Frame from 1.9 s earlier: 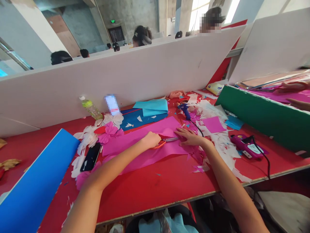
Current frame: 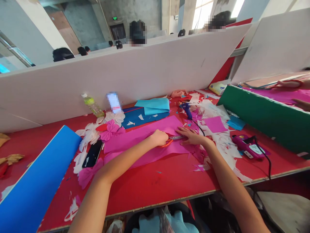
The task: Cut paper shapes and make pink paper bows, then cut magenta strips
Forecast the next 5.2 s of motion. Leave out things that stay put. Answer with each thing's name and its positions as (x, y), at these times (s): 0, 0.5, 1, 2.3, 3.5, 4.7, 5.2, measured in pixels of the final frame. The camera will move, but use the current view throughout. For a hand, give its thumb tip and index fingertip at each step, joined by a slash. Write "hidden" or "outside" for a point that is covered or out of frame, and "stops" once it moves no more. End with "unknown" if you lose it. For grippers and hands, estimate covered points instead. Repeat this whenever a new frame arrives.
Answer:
red and yellow scissors: (170, 138) (170, 138) (144, 146) (96, 145) (88, 153) (86, 152) (85, 153)
left hand: (168, 142)/(164, 142) (169, 143)/(164, 142) (144, 148)/(140, 149) (98, 146)/(91, 147) (87, 151)/(84, 152) (84, 156)/(80, 157) (84, 157)/(81, 158)

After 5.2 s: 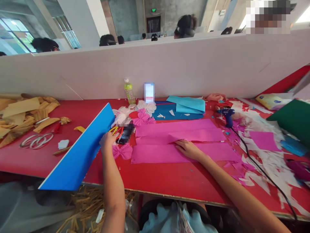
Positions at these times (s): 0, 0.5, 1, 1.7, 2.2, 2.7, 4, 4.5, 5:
red and yellow scissors: (118, 130) (118, 129) (118, 130) (115, 130) (115, 132) (115, 132) (115, 132) (115, 133) (115, 136)
left hand: (117, 134)/(114, 134) (127, 135)/(121, 125) (121, 131)/(118, 129) (118, 132)/(114, 136) (120, 137)/(115, 133) (121, 138)/(115, 133) (118, 139)/(115, 134) (121, 135)/(114, 134) (118, 144)/(112, 135)

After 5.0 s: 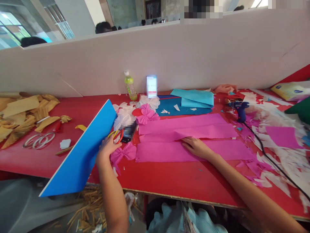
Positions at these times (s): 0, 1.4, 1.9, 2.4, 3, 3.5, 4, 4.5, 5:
red and yellow scissors: (118, 135) (113, 130) stops
wide magenta paper strip: (184, 127) (184, 127) (185, 127) (185, 124) (182, 122) (181, 122) (179, 120) (183, 110) (194, 101)
left hand: (121, 142)/(114, 133) (106, 134)/(105, 128) (163, 141)/(162, 130) (170, 139)/(167, 128) (163, 133)/(161, 129) (161, 132)/(160, 129) (157, 125)/(158, 125) (168, 129)/(167, 118) (187, 128)/(180, 109)
right hand: (184, 144)/(179, 141) (184, 144)/(179, 142) (185, 142)/(180, 138) (187, 138)/(181, 128) (182, 131)/(175, 124) (181, 131)/(174, 126) (183, 127)/(178, 121) (195, 113)/(189, 104) (209, 96)/(203, 96)

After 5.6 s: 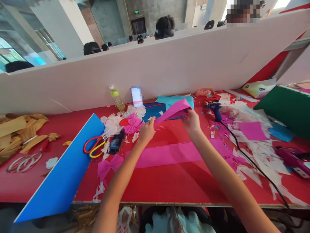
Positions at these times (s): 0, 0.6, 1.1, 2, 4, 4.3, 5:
wide magenta paper strip: (173, 111) (171, 81) (170, 101) (167, 103) stops
long magenta paper strip: (175, 153) (175, 153) (175, 153) (175, 153) (193, 141) (194, 141) (190, 141)
red petal template: (124, 122) (124, 122) (124, 122) (124, 122) (124, 122) (125, 123) (117, 118)
left hand: (150, 127)/(154, 118) (153, 98)/(155, 88) (162, 111)/(164, 103) (148, 140)/(148, 134) (144, 141)/(146, 142) (121, 123)/(122, 123) (111, 118)/(111, 115)
right hand: (187, 111)/(184, 108) (171, 144)/(165, 144) (171, 145)/(168, 148) (179, 134)/(176, 134) unknown

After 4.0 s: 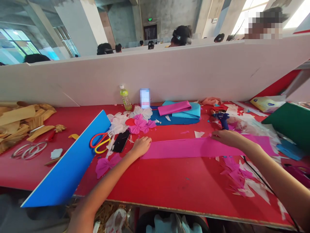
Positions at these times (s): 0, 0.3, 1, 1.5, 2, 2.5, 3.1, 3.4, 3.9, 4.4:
red and yellow scissors: (106, 140) (106, 140) (106, 140) (106, 140) (106, 140) (106, 140) (104, 139) (103, 138) (101, 137) (121, 142)
red petal template: (130, 122) (131, 122) (123, 117) (155, 146) stops
left hand: (149, 143)/(151, 143) (128, 122)/(128, 122) (118, 116)/(119, 113) (149, 146)/(150, 145) (150, 152)/(150, 147) (156, 153)/(156, 147) (111, 142)/(110, 139) (101, 142)/(100, 140) (102, 135)/(89, 135) (128, 144)/(125, 148)

